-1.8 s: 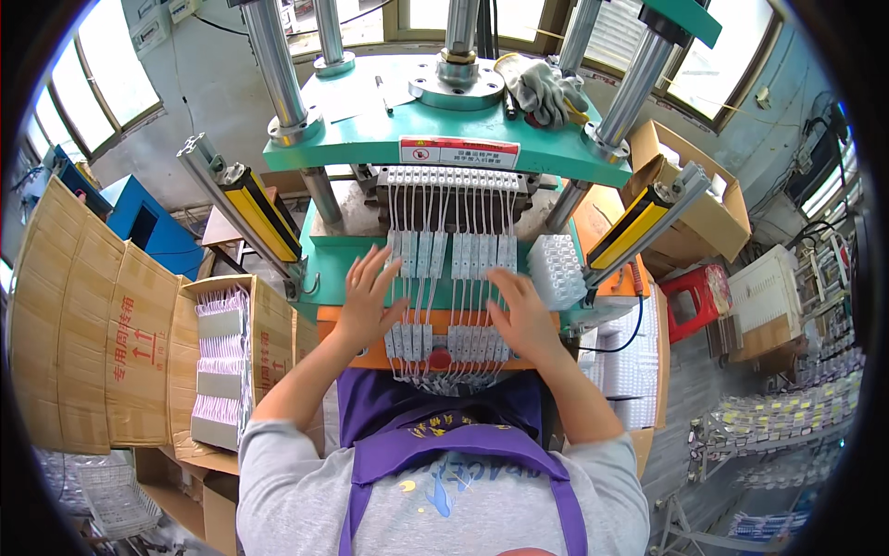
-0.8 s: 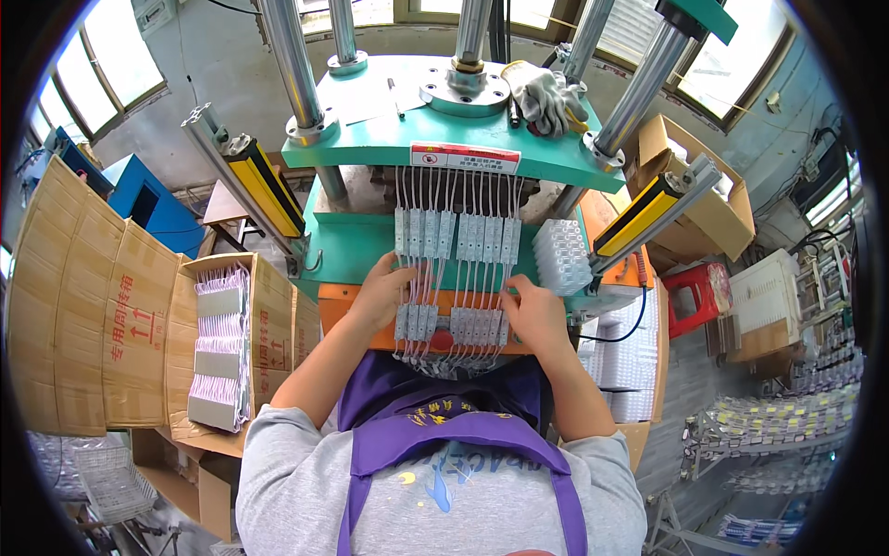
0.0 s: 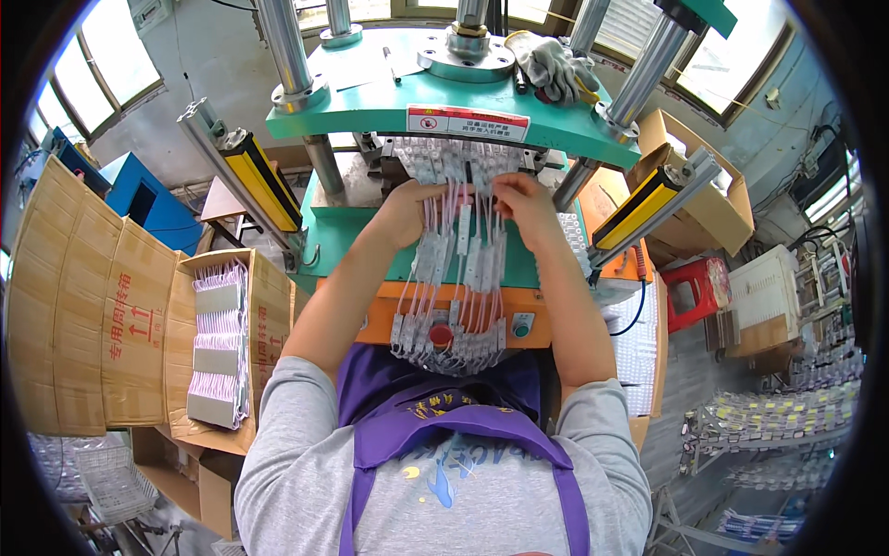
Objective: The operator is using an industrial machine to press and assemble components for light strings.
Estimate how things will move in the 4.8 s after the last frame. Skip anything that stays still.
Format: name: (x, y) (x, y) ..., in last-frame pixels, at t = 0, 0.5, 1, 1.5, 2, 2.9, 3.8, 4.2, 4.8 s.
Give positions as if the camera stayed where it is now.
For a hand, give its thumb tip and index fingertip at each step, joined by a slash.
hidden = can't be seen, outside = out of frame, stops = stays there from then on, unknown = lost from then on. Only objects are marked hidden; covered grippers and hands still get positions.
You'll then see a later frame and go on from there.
bundle of white wired LED module strings: (458, 256) (449, 269) (448, 231) stops
clear plastic lens cover strip: hidden hidden hidden hidden hidden (535, 201) (419, 149) stops
clear plastic lens cover strip: hidden hidden hidden hidden hidden hidden (509, 191) (486, 153) (489, 156)
left hand: (438, 185)/(453, 188) (413, 168)/(421, 175) (403, 159)/(394, 147) (404, 165)/(405, 149) (405, 171)/(410, 155) (469, 207)/(461, 182) (409, 151)/(405, 148) (420, 162)/(416, 150) (439, 170)/(431, 150)
right hand: (495, 187)/(492, 184) (503, 184)/(511, 190) (501, 174)/(505, 163) (511, 174)/(504, 159) (513, 175)/(504, 162) (532, 217)/(547, 186) (504, 206)/(515, 189) (480, 168)/(473, 156) (478, 169)/(467, 152)

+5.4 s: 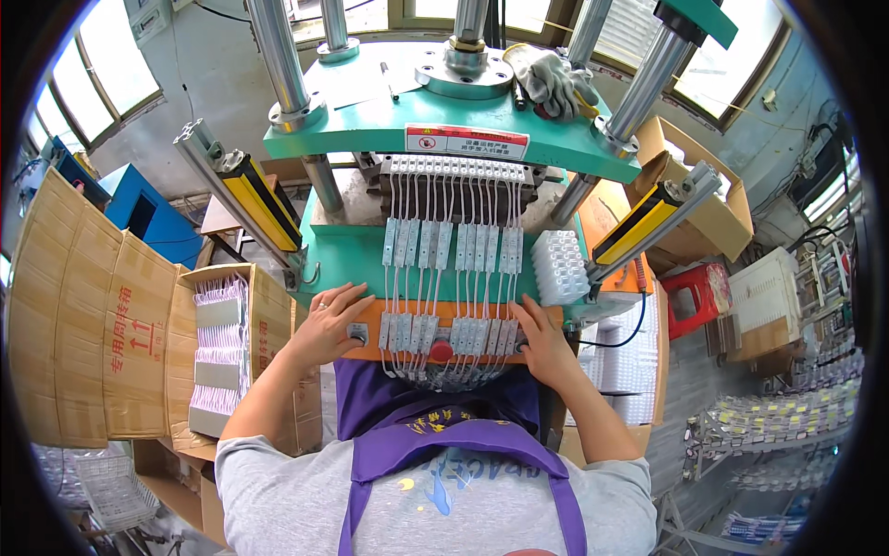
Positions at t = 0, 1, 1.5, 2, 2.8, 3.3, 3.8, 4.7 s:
bundle of white wired LED module strings: (451, 250) (447, 249) (460, 275) (447, 247) stops
left hand: (359, 347)/(372, 299) (394, 210)/(386, 202) (437, 212)/(446, 211) (388, 209)/(380, 196) (419, 190)/(415, 169) (425, 190)/(421, 169) (423, 176)/(419, 158) (410, 175)/(416, 165)
right hand: (528, 348)/(517, 306) (510, 224)/(518, 217) (506, 208)/(504, 207) (511, 201)/(516, 194) (517, 182)/(513, 175) (523, 183)/(523, 182) stops

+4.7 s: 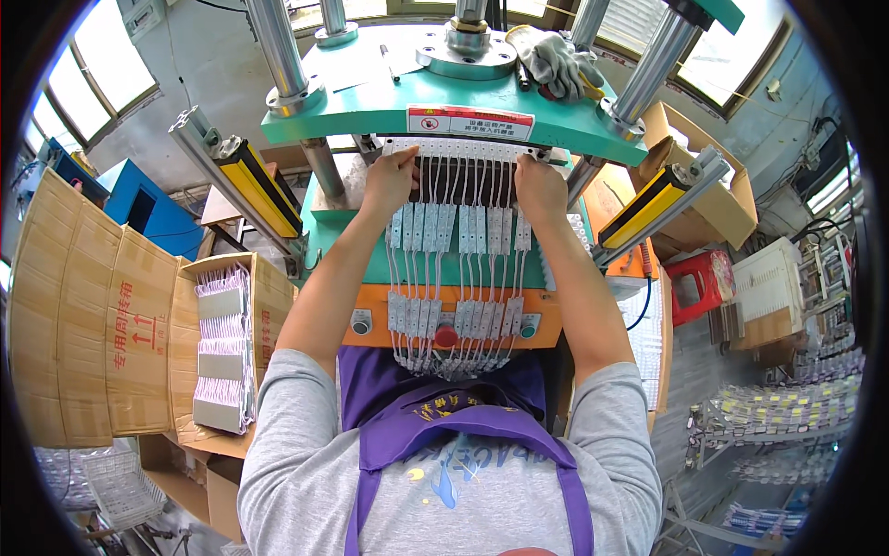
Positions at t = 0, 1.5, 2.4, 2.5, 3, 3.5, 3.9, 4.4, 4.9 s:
clear plastic lens cover strip: hidden (552, 223) (427, 150) stops
clear plastic lens cover strip: hidden hidden (559, 231) (552, 224) (490, 153) stops
left hand: (412, 159)/(418, 149) (466, 161)/(444, 136) (417, 154)/(407, 142) (411, 152)/(407, 148) (413, 150)/(409, 147) (439, 169)/(436, 149) (449, 169)/(449, 150) (466, 175)/(469, 150) (465, 172)/(466, 150)
right hand: (524, 166)/(527, 172) (548, 227)/(561, 209) (556, 238)/(566, 224) (544, 232)/(554, 216) (493, 168)/(484, 154) (475, 158)/(479, 153) (482, 165)/(476, 154) (521, 167)/(528, 148) (498, 178)/(495, 152)

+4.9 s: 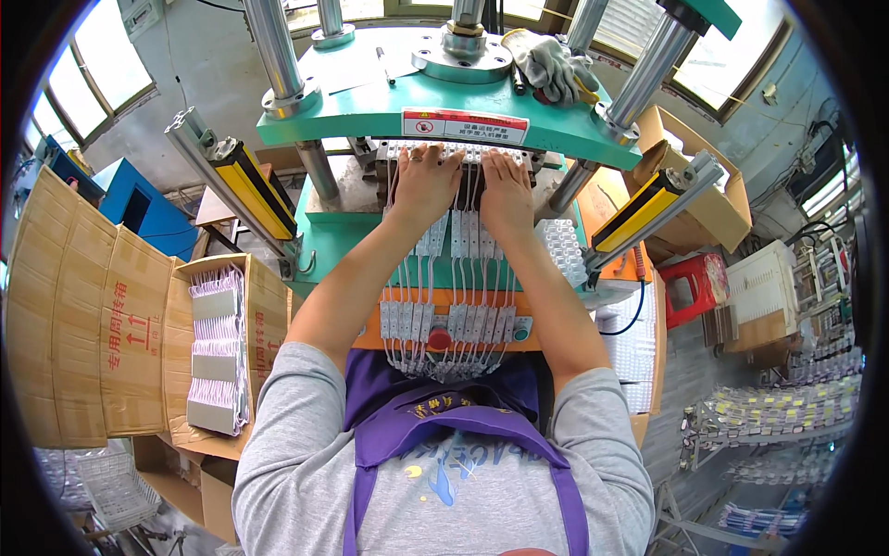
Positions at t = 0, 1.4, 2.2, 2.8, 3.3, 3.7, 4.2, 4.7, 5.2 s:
bundle of white wired LED module strings: (450, 242) (452, 240) (453, 263) (452, 263) (455, 231) (455, 238) stops
left hand: (459, 176)/(461, 153) (424, 270)/(419, 250) (444, 201)/(452, 206) (417, 164)/(421, 159) (408, 154)/(420, 169) (407, 163)/(417, 179) (415, 169)/(409, 157) (448, 151)/(440, 134) (462, 180)/(445, 139)
right hand: (493, 182)/(490, 156) (503, 292)/(506, 278) (485, 207)/(483, 200) (518, 175)/(523, 163) (513, 171)/(521, 164) (512, 176)/(522, 161) (514, 181)/(500, 155) (474, 168)/(478, 148) (459, 146)/(463, 128)

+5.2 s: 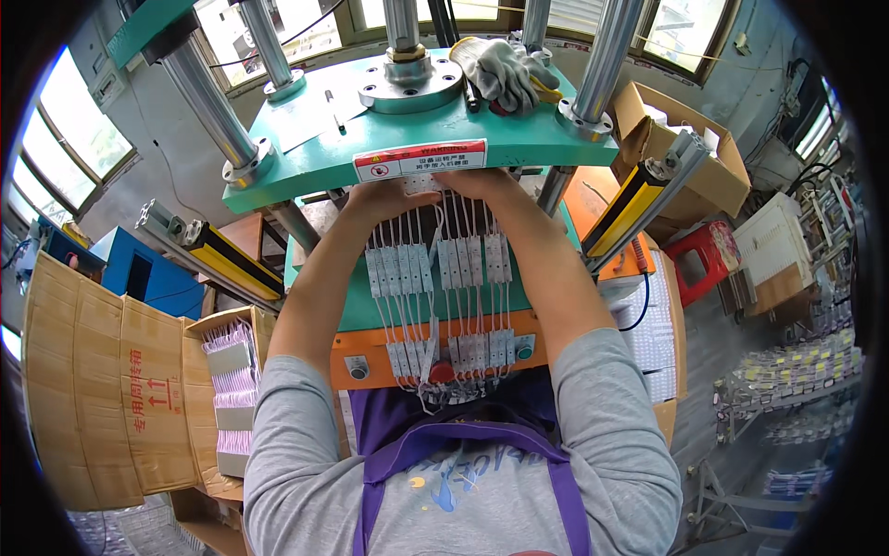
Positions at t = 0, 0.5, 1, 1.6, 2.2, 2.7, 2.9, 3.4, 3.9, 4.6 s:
bundle of white wired LED module strings: (438, 265) (437, 266) (435, 274) (435, 274) (435, 274) (435, 274) (435, 274) (435, 274) (435, 274) (443, 293)
clear plastic lens cover strip: hidden hidden (464, 233) (393, 188) (391, 189) (388, 190) (388, 191) (388, 191) (388, 191) hidden
clear plastic lens cover strip: hidden hidden hidden (532, 244) (458, 181) (458, 181) (458, 176) (459, 184) (459, 184) hidden
left hand: (439, 206)/(417, 166) (431, 220)/(416, 166) (444, 225)/(440, 215) (377, 193)/(377, 184) (377, 190)/(372, 186) (417, 206)/(401, 183) (419, 215)/(399, 185) (385, 343)/(372, 297) (378, 356)/(365, 303) (444, 311)/(448, 304)
right hand: (432, 171)/(433, 150) (518, 242)/(524, 222) (488, 255)/(496, 218) (525, 249)/(536, 231) (468, 191)/(451, 179) (461, 195)/(455, 173) (443, 181)/(448, 157) (489, 309)/(491, 268) (526, 346)/(518, 309) (479, 299)/(485, 280)

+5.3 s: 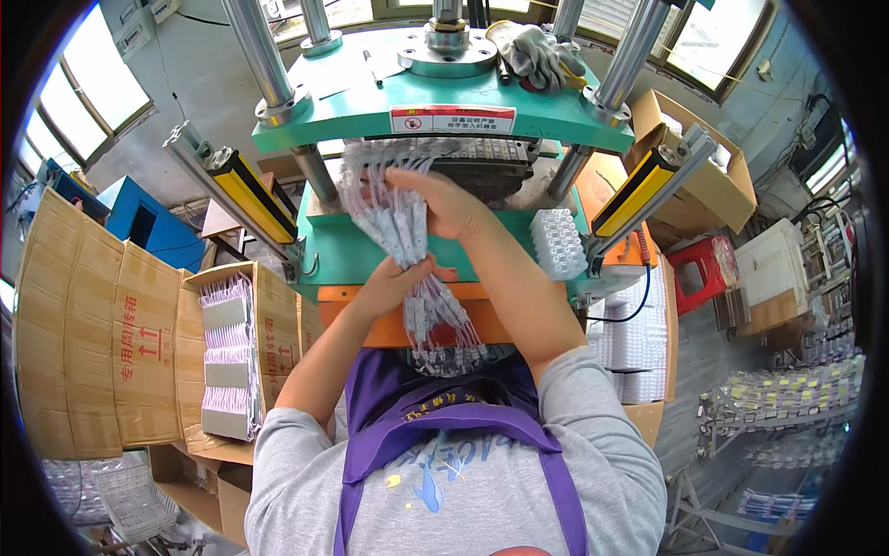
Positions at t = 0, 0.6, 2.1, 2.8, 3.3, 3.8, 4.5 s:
bundle of white wired LED module strings: (411, 250) (372, 377) (326, 410) (322, 377) (292, 369) (230, 357) (383, 496)
red air blow gun with blue hose: (643, 246) (633, 231) (508, 232) (497, 218) (644, 220) (601, 190) hidden
left hand: (433, 264)/(441, 268) (401, 379)/(409, 382) (242, 426)/(250, 420) (262, 366)/(270, 361) (251, 351)/(259, 348) (200, 321)/(216, 323) outside
right hand: (394, 174)/(373, 183) (635, 230)/(646, 224) (490, 233)/(496, 229) (490, 235)/(498, 227) (626, 241)/(634, 238) (529, 361)/(537, 353) (350, 517)/(443, 469)

